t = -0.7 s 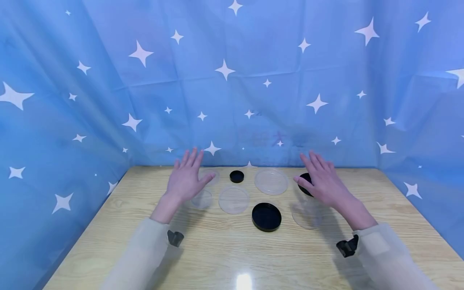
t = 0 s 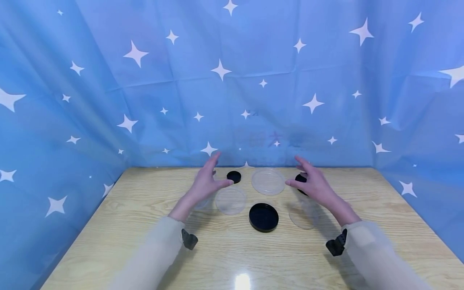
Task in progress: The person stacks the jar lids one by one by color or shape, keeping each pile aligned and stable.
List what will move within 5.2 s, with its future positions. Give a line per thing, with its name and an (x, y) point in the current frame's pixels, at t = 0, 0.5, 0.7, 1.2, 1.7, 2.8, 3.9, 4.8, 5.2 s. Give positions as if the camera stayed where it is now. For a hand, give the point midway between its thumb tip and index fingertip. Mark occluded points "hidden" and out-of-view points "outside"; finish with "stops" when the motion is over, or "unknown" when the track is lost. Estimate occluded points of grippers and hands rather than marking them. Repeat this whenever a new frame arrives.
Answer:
left hand: (232, 166) (245, 169) (248, 169) (255, 171) (259, 174) (264, 175) stops
right hand: (297, 168) (292, 171) (291, 172) (289, 174) (284, 179) (286, 181) stops

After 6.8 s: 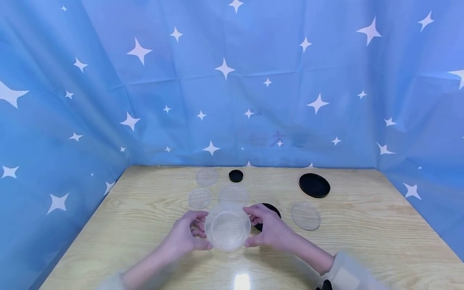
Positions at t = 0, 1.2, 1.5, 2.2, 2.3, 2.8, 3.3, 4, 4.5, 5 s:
large clear plastic lid: (228, 228) (217, 240) stops
left hand: (215, 230) (204, 242) (204, 242) (201, 243) (201, 241) (209, 211) (222, 193) (228, 190) (230, 191) (234, 194)
right hand: (250, 226) (239, 237) (239, 238) (239, 238) (240, 237) (246, 215) (251, 190) (250, 185) (251, 188) (252, 192)

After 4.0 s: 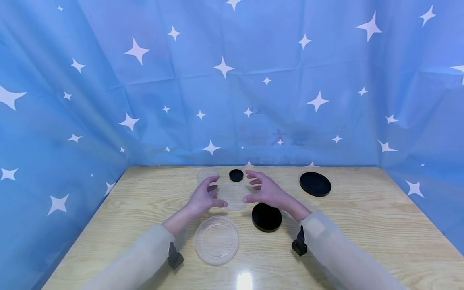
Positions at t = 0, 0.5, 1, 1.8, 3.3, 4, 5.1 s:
medium clear plastic lid: (233, 198) (233, 198) (233, 198) (237, 197) (239, 195) (238, 192) (218, 221)
left hand: (228, 190) (230, 191) (234, 193) (235, 195) (237, 196) (235, 193) (210, 225)
right hand: (250, 184) (251, 187) (252, 191) (252, 193) (251, 191) (251, 190) (233, 220)

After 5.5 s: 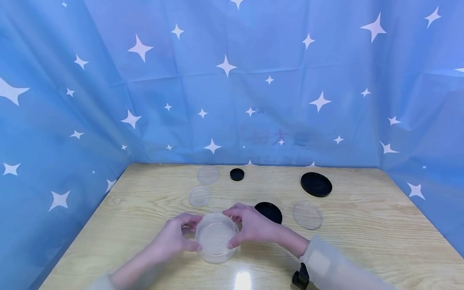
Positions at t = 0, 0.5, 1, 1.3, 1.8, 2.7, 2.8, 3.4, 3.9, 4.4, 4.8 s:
left hand: (208, 234) (207, 236) (207, 236) (206, 233) (203, 218) (195, 180) (195, 177) (197, 172) (200, 172) stops
right hand: (230, 229) (229, 232) (231, 232) (232, 228) (233, 215) (228, 171) (227, 168) (222, 170) (221, 172) stops

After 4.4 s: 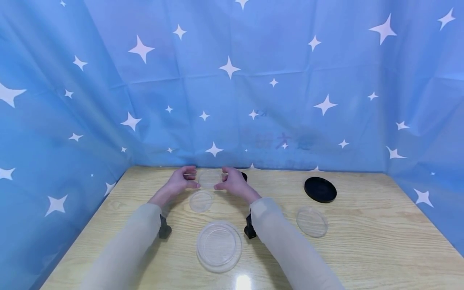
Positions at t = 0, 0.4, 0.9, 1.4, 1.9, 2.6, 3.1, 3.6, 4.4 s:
small frosted plastic lid: (210, 180) (210, 180) (207, 180) (207, 180) (207, 180) (208, 179) (208, 179) (210, 189) (214, 217)
left hand: (203, 176) (203, 176) (204, 178) (204, 180) (205, 181) (205, 180) (205, 180) (206, 190) (208, 219)
right hand: (223, 177) (222, 178) (221, 179) (221, 184) (221, 181) (220, 178) (223, 178) (226, 190) (232, 216)

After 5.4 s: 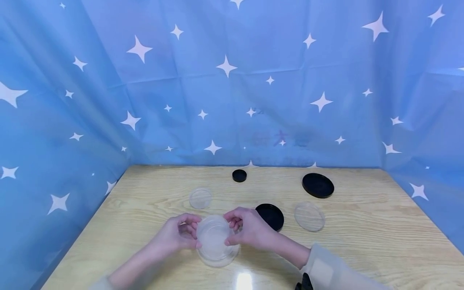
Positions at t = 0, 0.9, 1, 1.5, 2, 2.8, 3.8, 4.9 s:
left hand: (206, 233) (206, 237) (207, 237) (207, 236) (209, 232) (252, 210) (300, 204) (309, 209)
right hand: (230, 231) (229, 236) (229, 236) (230, 234) (233, 228) (274, 221) (332, 213) (330, 217)

